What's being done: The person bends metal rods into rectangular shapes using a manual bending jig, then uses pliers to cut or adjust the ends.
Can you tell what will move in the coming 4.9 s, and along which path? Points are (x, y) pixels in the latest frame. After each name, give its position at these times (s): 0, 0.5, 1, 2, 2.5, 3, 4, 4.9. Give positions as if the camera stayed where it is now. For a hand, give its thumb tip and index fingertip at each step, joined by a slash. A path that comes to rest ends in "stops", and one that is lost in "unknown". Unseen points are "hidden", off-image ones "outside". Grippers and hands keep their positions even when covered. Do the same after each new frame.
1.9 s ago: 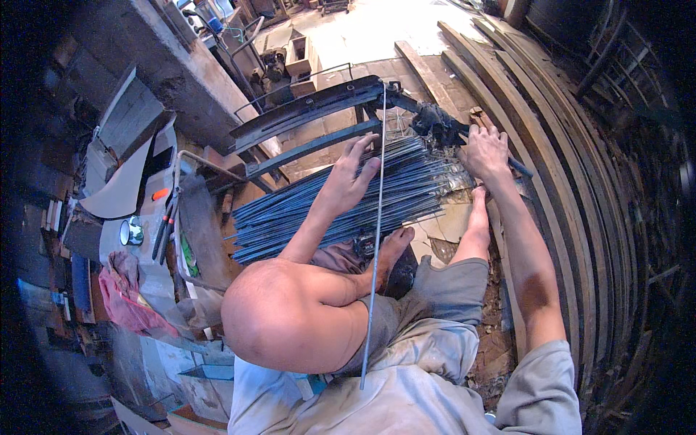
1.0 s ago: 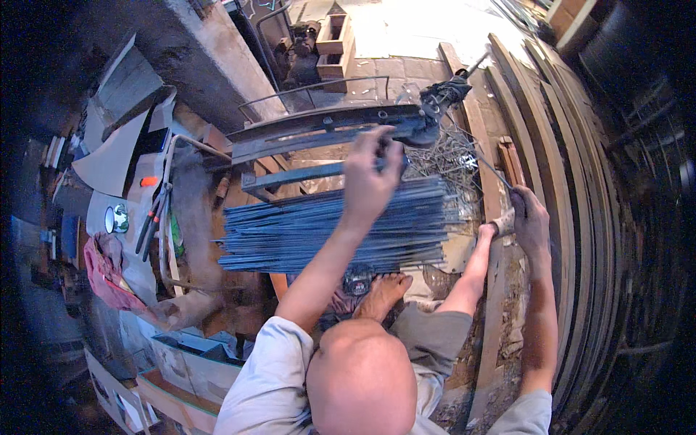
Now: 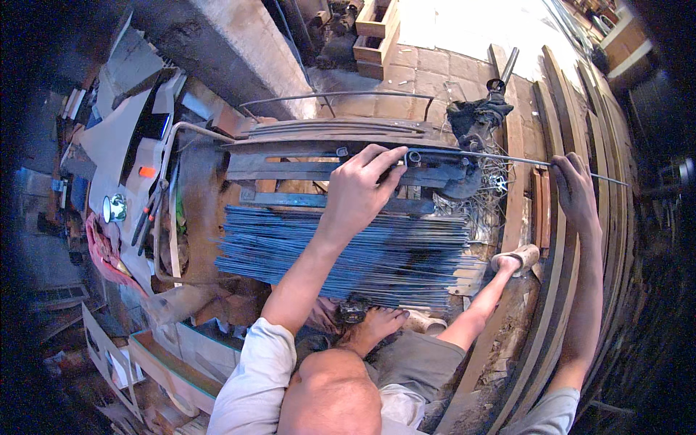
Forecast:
thin steel rod: (511, 159) (510, 168) (516, 170) (512, 170) (518, 183) (449, 250) (441, 237) (442, 158)
cloth-wrapped bending jig lever: (485, 109) (485, 109) (496, 113) (498, 117) (500, 129) (516, 242) (483, 107) (483, 107)
left hand: (404, 170)/(402, 153) (403, 169)/(398, 165) (406, 173)/(399, 168) (403, 178)/(397, 169) (400, 180)/(394, 166) (404, 163)/(404, 150) (403, 157)/(402, 144) (343, 187)/(338, 165)
right hand: (558, 170)/(557, 163) (550, 176)/(550, 174) (511, 111)/(503, 68) (528, 112)/(510, 90) (520, 119)/(515, 110) (526, 266)/(541, 246) (465, 298)/(468, 300) (487, 161)/(501, 164)

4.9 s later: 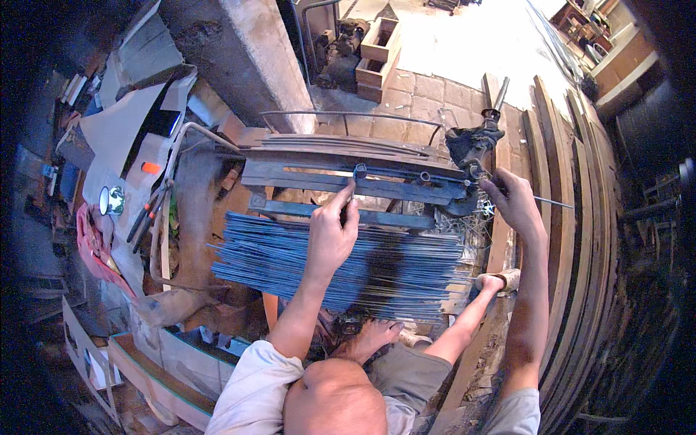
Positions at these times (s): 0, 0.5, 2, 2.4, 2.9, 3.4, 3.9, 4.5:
thin steel rod: (446, 178) (447, 179) (459, 176) (462, 180) (469, 181) (464, 177) (432, 163) (412, 202)
cloth-wrapped bending jig lever: (484, 133) (484, 136) (517, 266) (468, 131) stops
left hand: (356, 200)/(351, 179) (352, 201)/(349, 181) (351, 194)/(347, 171) (349, 204)/(348, 177) (353, 191)/(351, 170) (358, 193)/(353, 171) (378, 253)/(382, 231) (408, 267)/(409, 233)
right hand: (484, 183)/(496, 186) (512, 142)/(497, 116) (516, 274)/(524, 261) (456, 289)/(454, 273) (499, 261)/(484, 266) (515, 262)/(497, 260) (518, 214)/(516, 216) (497, 192)/(500, 192)

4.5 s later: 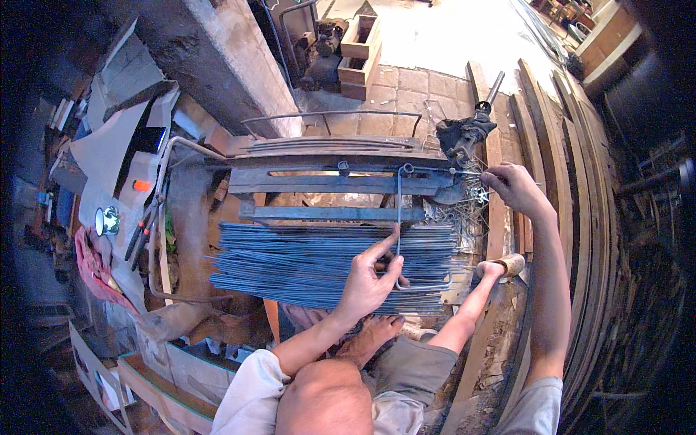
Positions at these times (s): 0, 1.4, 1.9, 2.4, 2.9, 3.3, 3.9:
cloth-wrapped bending jig lever: (474, 127) (481, 148) (509, 209) (512, 241) (520, 253) (512, 260) (496, 165)
left hand: (401, 261)/(398, 227) (385, 255)/(382, 229) (390, 250)/(388, 222) (391, 257)/(390, 228) (395, 259)/(391, 227) (398, 256)/(395, 225) (406, 255)/(392, 220)
right hand: (485, 178)/(489, 177) (495, 151)/(496, 133) (508, 223)/(527, 200) (501, 248)/(523, 234) (505, 257)/(531, 234) (500, 261)/(528, 243) (438, 293)/(448, 270)

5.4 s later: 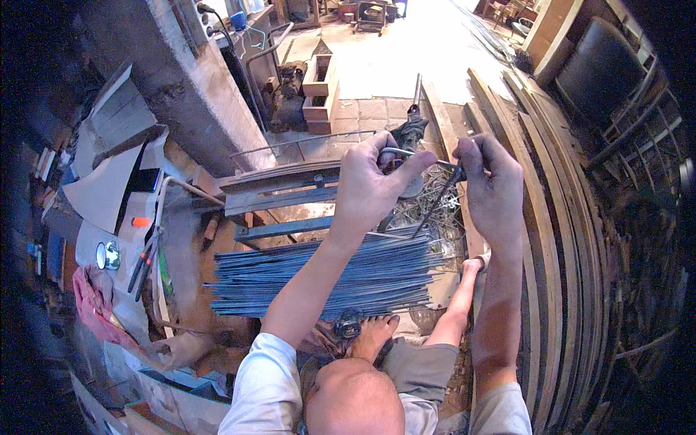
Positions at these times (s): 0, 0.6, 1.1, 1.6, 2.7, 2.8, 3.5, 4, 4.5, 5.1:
thin steel rod: (433, 204) (411, 243) (407, 255) (404, 243) (369, 192) (365, 192) (366, 196) (345, 193) (347, 198) (359, 190)
cloth-wrapped bending jig lever: (412, 128) (412, 128) (412, 128) (412, 128) (412, 128) (412, 128) (412, 128) (412, 128) (412, 128) (428, 138)
left hand: (435, 159)/(396, 172) (431, 179)/(411, 186) (430, 193)/(407, 203) (388, 196)/(379, 217) (318, 225)/(299, 206) (318, 221)/(300, 202) (321, 207)/(317, 194) (392, 232)/(392, 171) (400, 220)/(408, 157) (395, 221)/(403, 162)
right hand: (462, 140)/(462, 154) (446, 185)/(454, 191) (447, 203)/(456, 213) (439, 227)/(437, 206) (422, 166)/(418, 170) (421, 166)/(418, 167) (418, 174)/(427, 168) (420, 191)/(422, 164) (436, 140)/(430, 121) (437, 133)/(430, 123)

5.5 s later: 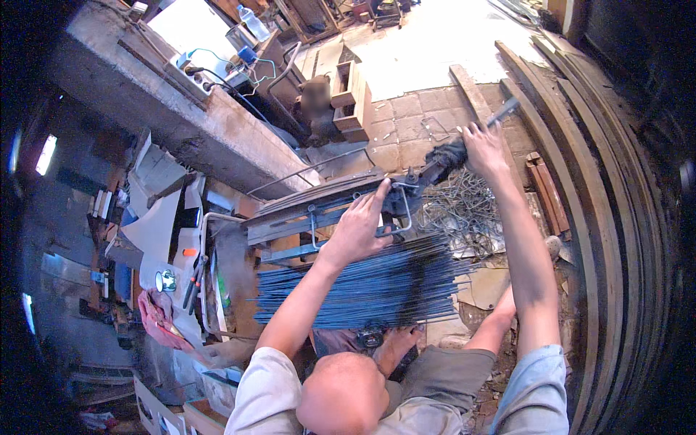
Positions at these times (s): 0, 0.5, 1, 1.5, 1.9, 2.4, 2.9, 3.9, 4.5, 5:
thin steel rod: (350, 212) (357, 211) (362, 213) (375, 179) (369, 218) (366, 212) (393, 225) (405, 278) (476, 330) (511, 238)
cloth-wrapped bending jig lever: (451, 154) (477, 215) (477, 219) (401, 140) stops
left hand: (388, 237)/(385, 178) (378, 239)/(376, 209) (385, 239)/(379, 227) (372, 184)/(364, 182) (382, 256)/(390, 238) (390, 256)/(390, 227) (397, 277)/(363, 212) (373, 282)/(381, 259) (423, 291)/(430, 272) (417, 323)/(424, 307)
right hand: (474, 151)/(468, 135) (495, 237)/(507, 212) (492, 243)/(510, 215) (518, 247)/(543, 221) (461, 252)/(464, 242) (422, 194)/(417, 199) (423, 229)/(418, 231) (477, 256)/(440, 232) (496, 348)/(485, 351) (521, 241)/(522, 243)

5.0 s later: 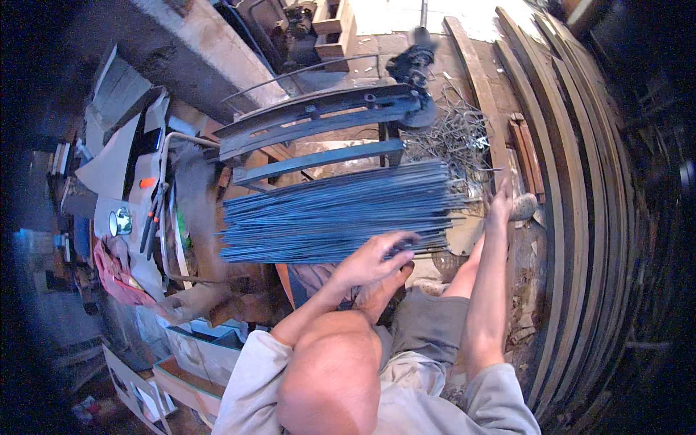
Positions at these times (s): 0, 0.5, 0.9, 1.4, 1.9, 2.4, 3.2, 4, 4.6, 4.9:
thin steel rod: hidden hidden hidden hidden (485, 207) (484, 107) (490, 103) (485, 105) (485, 113) (496, 105)
cloth-wrapped bending jig lever: (418, 60) (418, 60) (418, 60) (418, 60) (418, 60) (418, 60) (418, 60) (414, 61) (434, 66) (432, 63)
left hand: (412, 257)/(416, 239) (362, 273)/(361, 258) (304, 237)/(299, 230) (257, 235)/(256, 225) (276, 227)/(267, 217) (512, 120)/(511, 112) (498, 104)/(498, 103) (503, 110)/(504, 104) (494, 117)/(493, 119) (489, 110)/(488, 110)
right hand: (503, 184)/(502, 187) (364, 230)/(361, 216) (368, 227)/(365, 216) (374, 228)/(368, 217) (520, 213)/(528, 211) (546, 111)/(559, 118) (533, 83)/(537, 85) (435, 48)/(418, 40) (456, 62)/(442, 51) (449, 59)/(437, 49)

